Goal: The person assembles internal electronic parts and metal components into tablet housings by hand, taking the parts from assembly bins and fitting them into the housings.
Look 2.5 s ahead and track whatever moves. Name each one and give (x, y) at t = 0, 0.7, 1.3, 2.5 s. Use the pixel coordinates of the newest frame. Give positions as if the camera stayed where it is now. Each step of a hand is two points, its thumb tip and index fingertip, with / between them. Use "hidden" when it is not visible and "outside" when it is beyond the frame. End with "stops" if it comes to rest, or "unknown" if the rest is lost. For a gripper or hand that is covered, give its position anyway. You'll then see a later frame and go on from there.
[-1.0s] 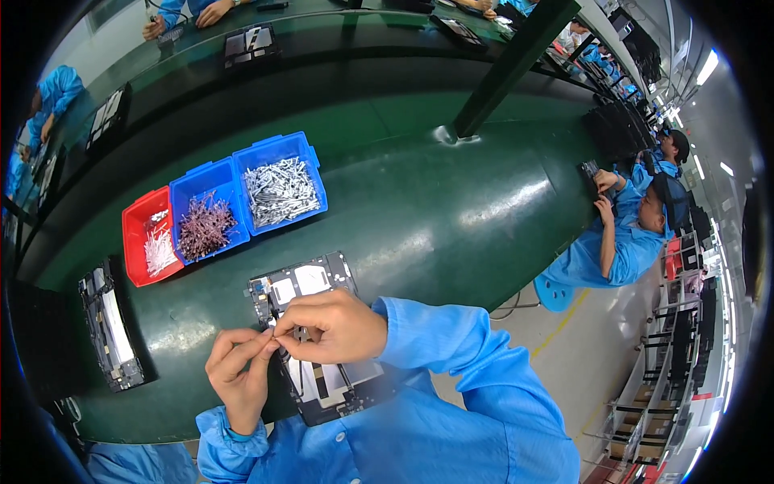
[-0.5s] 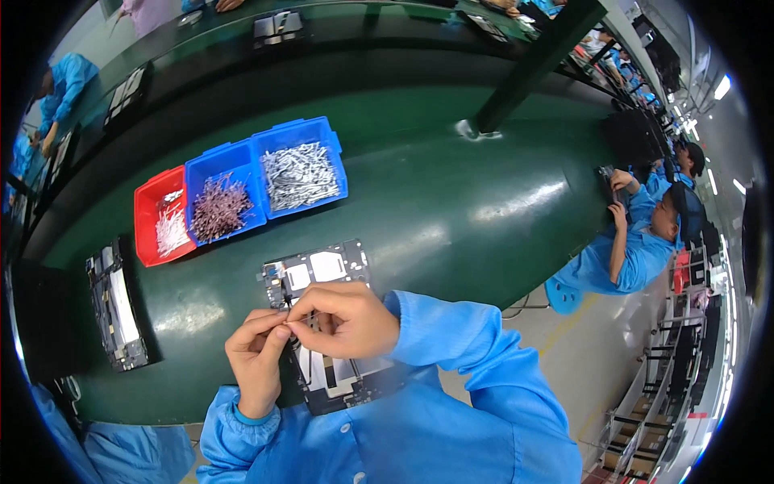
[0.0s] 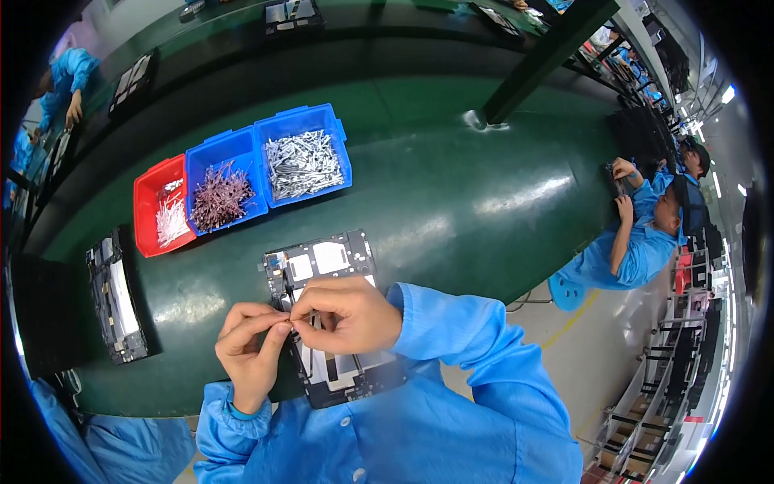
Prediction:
small thin metal component: (290, 321) (290, 318) (309, 255) (315, 239)
left hand: (285, 325)/(281, 315) (279, 324)/(281, 318) (288, 316)/(267, 284) (263, 273)/(265, 282)
right hand: (300, 328)/(299, 320) (302, 321)/(304, 312) (318, 262)/(320, 253) (320, 238)/(323, 235)

